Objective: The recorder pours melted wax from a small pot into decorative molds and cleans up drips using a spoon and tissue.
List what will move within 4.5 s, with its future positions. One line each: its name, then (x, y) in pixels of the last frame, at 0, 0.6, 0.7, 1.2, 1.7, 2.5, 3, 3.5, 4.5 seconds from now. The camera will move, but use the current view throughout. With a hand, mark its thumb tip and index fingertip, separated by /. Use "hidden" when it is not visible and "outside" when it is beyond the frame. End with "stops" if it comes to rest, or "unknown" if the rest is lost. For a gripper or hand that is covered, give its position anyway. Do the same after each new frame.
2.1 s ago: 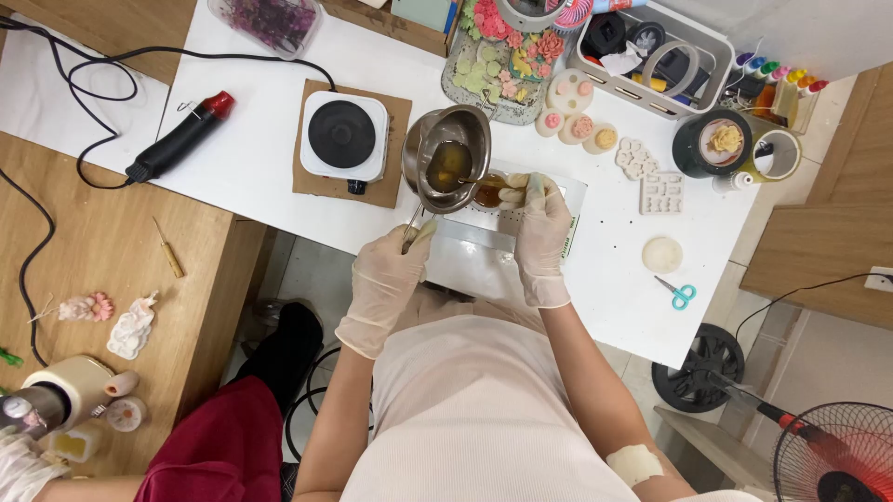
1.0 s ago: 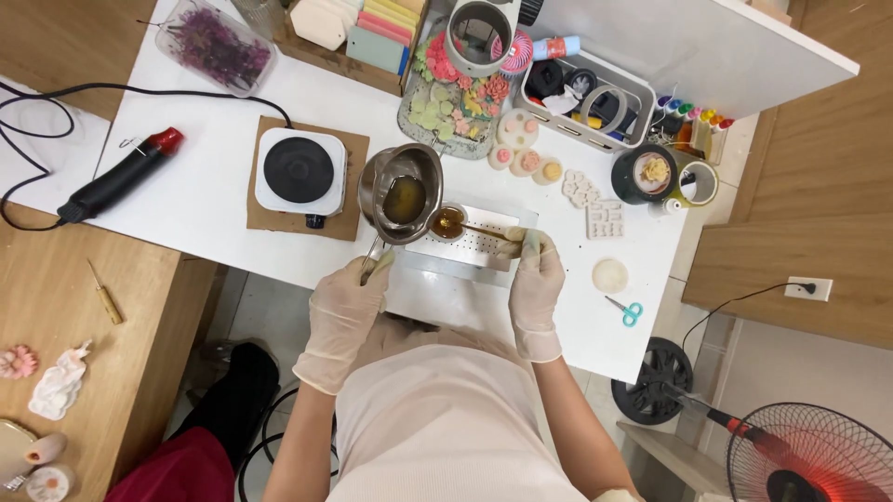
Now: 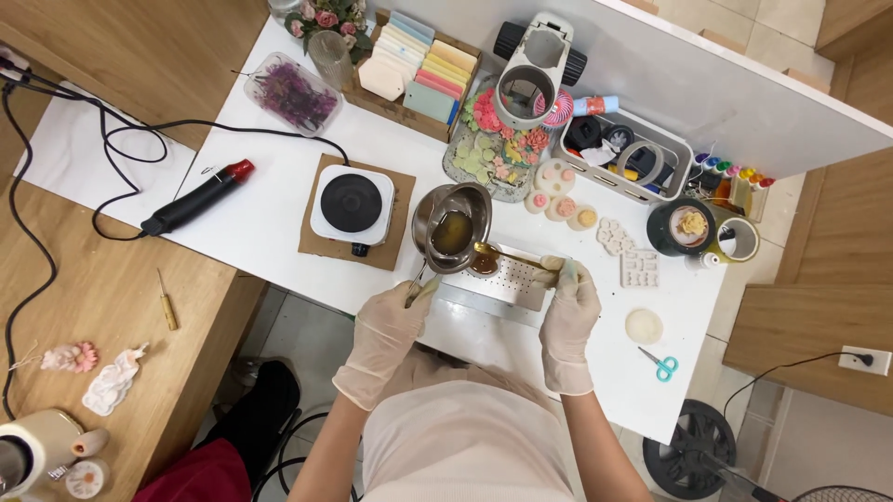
long gold spoon: (513, 258) (490, 247) (487, 247) (490, 249) (500, 251) (513, 266) (521, 261) (492, 250) (514, 258)
right hand: (569, 265)/(549, 264) (534, 247)/(515, 249) (533, 247)/(515, 248) (533, 247)/(513, 249) (553, 251)/(532, 253) (553, 285)/(548, 288) (570, 271)/(555, 269) (533, 249)/(516, 252) (565, 259)/(547, 261)

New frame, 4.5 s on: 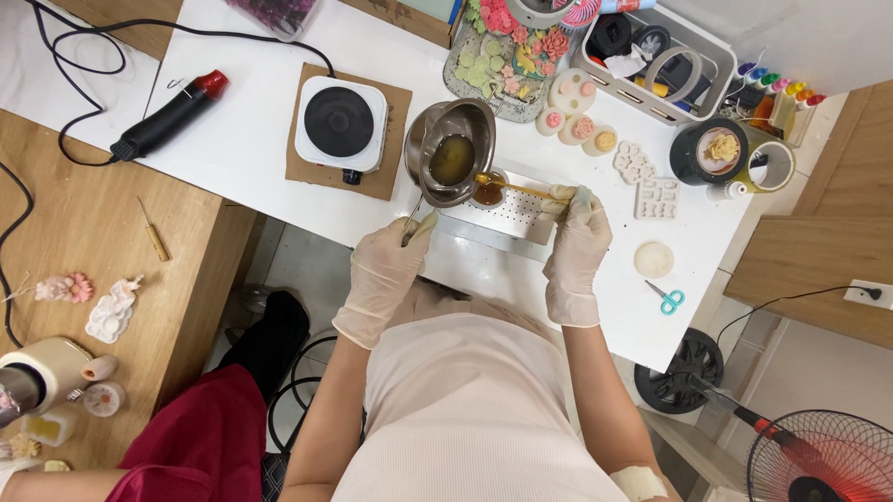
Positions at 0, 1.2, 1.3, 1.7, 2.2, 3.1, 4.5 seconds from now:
long gold spoon: (523, 190) (503, 179) (499, 177) (494, 176) (502, 178) (514, 202) (497, 179)
right hand: (581, 192)/(560, 193) (553, 183)/(534, 185) (550, 180)/(529, 184) (545, 176)/(523, 179) (560, 178)/(537, 181) (544, 219)/(545, 221) (554, 179)/(533, 181)

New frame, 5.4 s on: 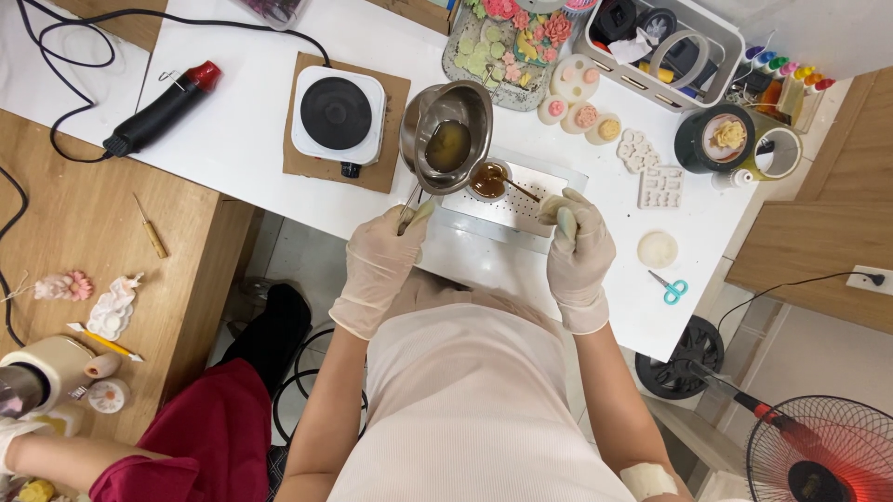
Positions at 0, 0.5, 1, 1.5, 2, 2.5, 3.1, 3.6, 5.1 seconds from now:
long gold spoon: (522, 191) (530, 183) (507, 151) (498, 152) (508, 159) (527, 187) (514, 199) (511, 172) (521, 179)
right hand: (564, 207)/(558, 213) (585, 196)/(569, 194) (553, 164)/(536, 160) (549, 161)/(527, 159) (565, 166)/(544, 165) (586, 197)/(565, 195) (541, 225)/(545, 224) (567, 178)/(547, 178) (581, 181)/(557, 181)

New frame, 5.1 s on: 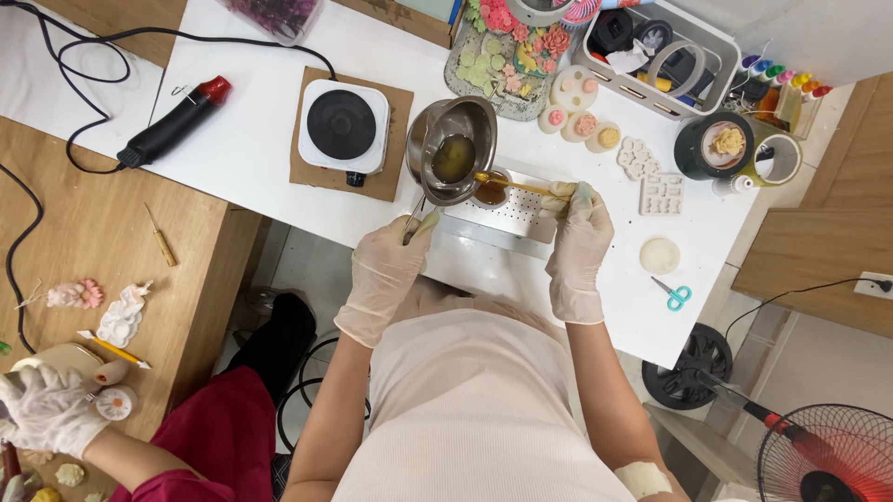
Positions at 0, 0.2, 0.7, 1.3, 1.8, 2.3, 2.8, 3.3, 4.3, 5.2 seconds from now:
long gold spoon: (523, 187) (528, 195) (524, 196) (508, 177) (499, 176) (505, 178) (527, 187) (521, 198) (502, 178) (498, 178)
right hand: (583, 188)/(559, 189) (592, 199)/(571, 199) (568, 224)/(562, 227) (565, 186)/(547, 185) (550, 180)/(530, 182) (563, 178)/(542, 179) (592, 191)/(569, 192) (561, 218)/(556, 219) (554, 179)/(534, 181) (556, 175)/(535, 178)

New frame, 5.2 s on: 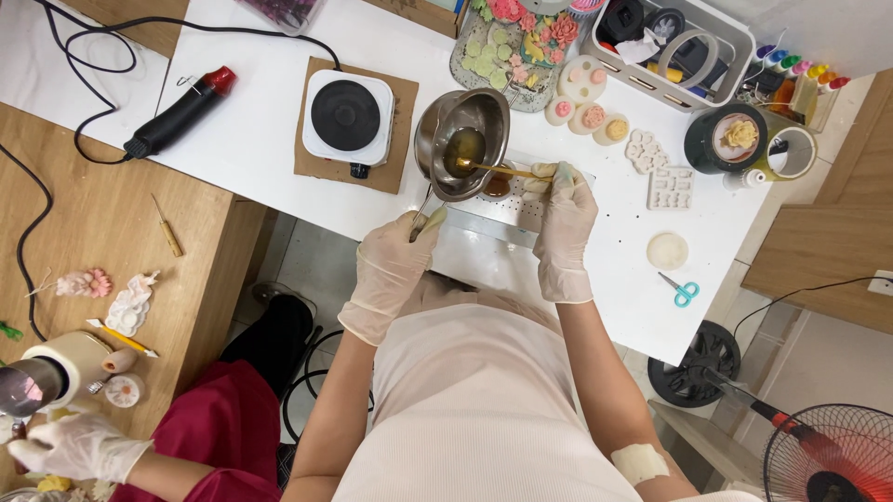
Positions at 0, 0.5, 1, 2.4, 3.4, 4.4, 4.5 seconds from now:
long gold spoon: (505, 170) (533, 179) (530, 188) (499, 164) (535, 187) (534, 165) (525, 158)
right hand: (564, 167)/(543, 170) (596, 179)/(572, 182) (573, 204)/(566, 204) (551, 163)/(530, 166) (593, 195)/(571, 197) (597, 176)/(574, 174) (585, 170)/(563, 169)

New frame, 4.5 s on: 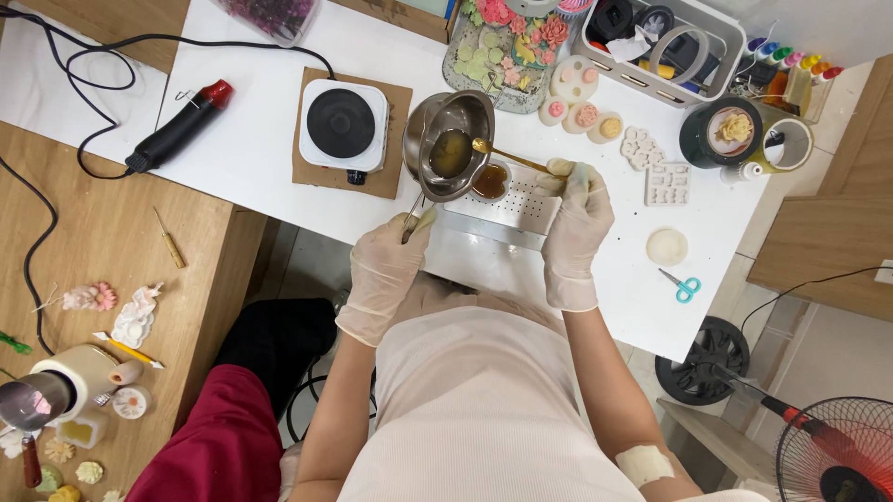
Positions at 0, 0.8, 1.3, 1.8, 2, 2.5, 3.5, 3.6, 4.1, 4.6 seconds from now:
long gold spoon: (518, 159) (500, 156) (508, 161) (533, 187) (531, 190) (527, 192) (503, 174) (507, 174) (529, 187) (524, 198)
right hand: (578, 169)/(556, 168) (553, 162)/(529, 162) (568, 165)/(543, 166) (591, 194)/(571, 192) (579, 199)/(561, 198) (574, 206)/(563, 211) (560, 171)/(537, 174) (563, 172)/(539, 175) (590, 190)/(570, 188) (559, 216)/(555, 219)

